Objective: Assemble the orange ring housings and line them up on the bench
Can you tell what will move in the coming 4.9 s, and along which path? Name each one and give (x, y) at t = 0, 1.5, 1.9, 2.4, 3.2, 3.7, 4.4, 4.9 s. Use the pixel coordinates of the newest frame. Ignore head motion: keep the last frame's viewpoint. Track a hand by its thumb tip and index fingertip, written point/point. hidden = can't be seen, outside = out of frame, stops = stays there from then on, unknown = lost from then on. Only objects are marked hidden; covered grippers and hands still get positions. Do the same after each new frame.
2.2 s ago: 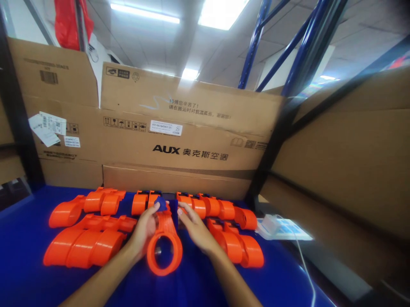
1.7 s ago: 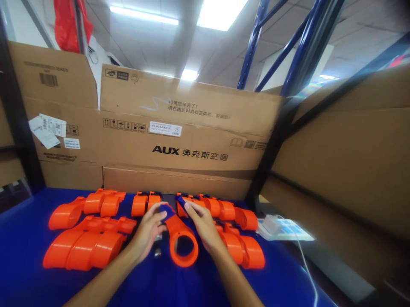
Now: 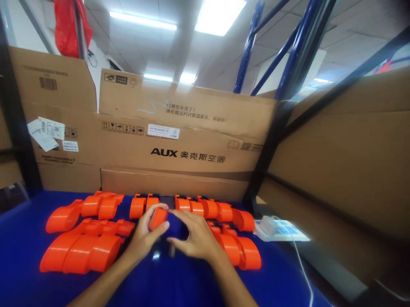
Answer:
orange ring housing: (160, 220) (158, 219) (177, 219) (166, 209) (123, 199) (122, 203) (119, 207) (119, 207)
orange ring housing: (110, 206) (110, 206) (110, 206) (110, 206) (110, 206) (109, 206) (109, 206) (121, 176)
blue plastic side plate: (176, 227) (174, 225) (192, 201) (182, 198) hidden hidden hidden hidden
left hand: (166, 221)/(165, 208) (161, 217)/(161, 204) (176, 235)/(171, 205) (167, 211)/(163, 194) (127, 191)/(121, 191) (129, 196)/(124, 194) (109, 211)/(118, 195) (118, 187)/(120, 168)
right hand: (171, 241)/(169, 211) (170, 238)/(173, 205) (195, 208)/(182, 203) (199, 205)/(181, 202) (192, 206)/(176, 212) (192, 207)/(176, 212) (190, 206)/(180, 215) (185, 207)/(182, 220)

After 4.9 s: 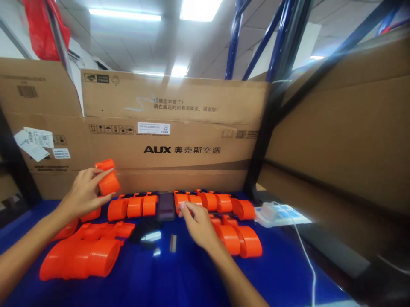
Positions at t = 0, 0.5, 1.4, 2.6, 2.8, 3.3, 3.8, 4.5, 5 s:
orange ring housing: (108, 178) (175, 227) (146, 229) (153, 243) (152, 244) (154, 243) (156, 244) (156, 243) (144, 235)
small metal blade: (173, 243) (173, 243) (173, 243) (183, 200) (182, 202) (178, 201) (173, 200) (168, 202) (158, 196)
left hand: (113, 190)/(114, 170) (173, 250)/(187, 224) (152, 199)/(153, 191) (161, 208)/(161, 198) stops
right hand: (181, 203)/(180, 216) (183, 200)/(176, 208) (171, 226)/(173, 225) (183, 202)/(184, 195) (182, 203)/(183, 196) (182, 202)/(184, 196) (180, 204)/(179, 195) (178, 206)/(175, 201) (170, 218)/(163, 209)

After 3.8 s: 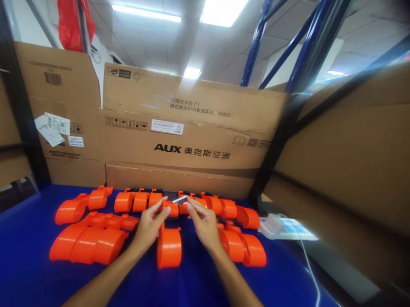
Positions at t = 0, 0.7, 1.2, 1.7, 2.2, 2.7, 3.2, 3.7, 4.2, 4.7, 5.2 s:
orange ring housing: (169, 240) (170, 238) (160, 229) (151, 221) (166, 232) (169, 241) (167, 241) (167, 240) (164, 235) (165, 241) (166, 243)
small metal blade: (180, 200) (175, 201) (165, 194) (156, 187) (167, 195) (171, 201) hidden hidden hidden hidden hidden
black plastic blade cover: hidden hidden hidden hidden (183, 202) (176, 205) (173, 204) (172, 203) (167, 202) (170, 204) (170, 205)
blue plastic side plate: hidden hidden hidden hidden hidden hidden hidden hidden (183, 232) (186, 207) (187, 216)
right hand: (188, 205)/(186, 196) (185, 206)/(181, 200) (175, 216)/(169, 207) (171, 228)/(166, 224) (187, 207)/(185, 201) (182, 210)/(178, 201) (192, 206)/(190, 217) (183, 215)/(181, 223) (182, 237)/(179, 229) (185, 207)/(188, 207) (179, 213)/(184, 218)

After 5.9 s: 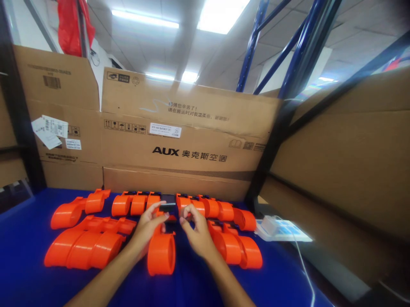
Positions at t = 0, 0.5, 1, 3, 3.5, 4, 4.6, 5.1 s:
orange ring housing: (161, 246) (164, 259) (158, 255) (165, 249) (180, 243) (179, 239) (174, 231) (161, 212)
blue plastic side plate: (189, 218) (175, 214) (165, 213) (164, 209) hidden hidden hidden hidden
left hand: (170, 213)/(167, 200) (177, 222)/(177, 205) (167, 208)/(172, 205) (165, 208)/(170, 201) (170, 214)/(169, 199) (169, 214)/(167, 197) (166, 213)/(159, 190) (168, 215)/(164, 197)
right hand: (180, 215)/(183, 218) (183, 211)/(179, 207) (180, 212)/(178, 216) (192, 209)/(187, 216) (181, 219)/(179, 203) (178, 220)/(177, 204) (175, 223)/(176, 203) (172, 228)/(175, 203)

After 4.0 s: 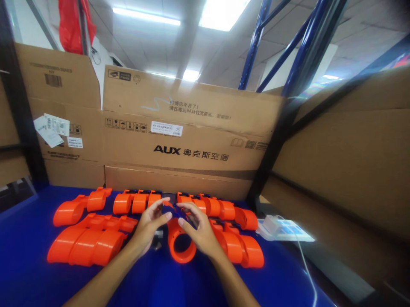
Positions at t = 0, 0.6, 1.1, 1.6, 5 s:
orange ring housing: (181, 238) (175, 229) (163, 210) (162, 212) (107, 203)
orange ring housing: (98, 200) (98, 200) (98, 200) (98, 200) (100, 177)
blue plastic side plate: (179, 212) (182, 214) (180, 219) (178, 221) hidden
left hand: (171, 213)/(168, 196) (168, 212)/(161, 189) (169, 213)/(165, 195) (170, 214)/(162, 202) (103, 168)/(100, 167)
right hand: (180, 218)/(179, 203) (177, 221)/(177, 202) (173, 226)/(176, 202) (173, 227)/(175, 203) (199, 205)/(183, 207)

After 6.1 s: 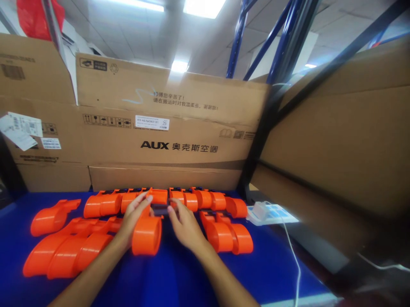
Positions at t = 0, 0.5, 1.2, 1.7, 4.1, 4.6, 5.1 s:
orange ring housing: (148, 229) (150, 231) (152, 234) (152, 235) hidden (145, 229) (157, 238)
small metal blade: hidden hidden (173, 198) (174, 197) hidden (150, 192) (156, 198)
black plastic blade cover: hidden hidden hidden hidden hidden (163, 225) (169, 202)
right hand: (169, 209)/(167, 204) (159, 230)/(157, 230) (181, 197)/(184, 190) (181, 197)/(182, 193) (156, 231)/(151, 225) (163, 229)/(162, 228) (174, 206)/(171, 197)

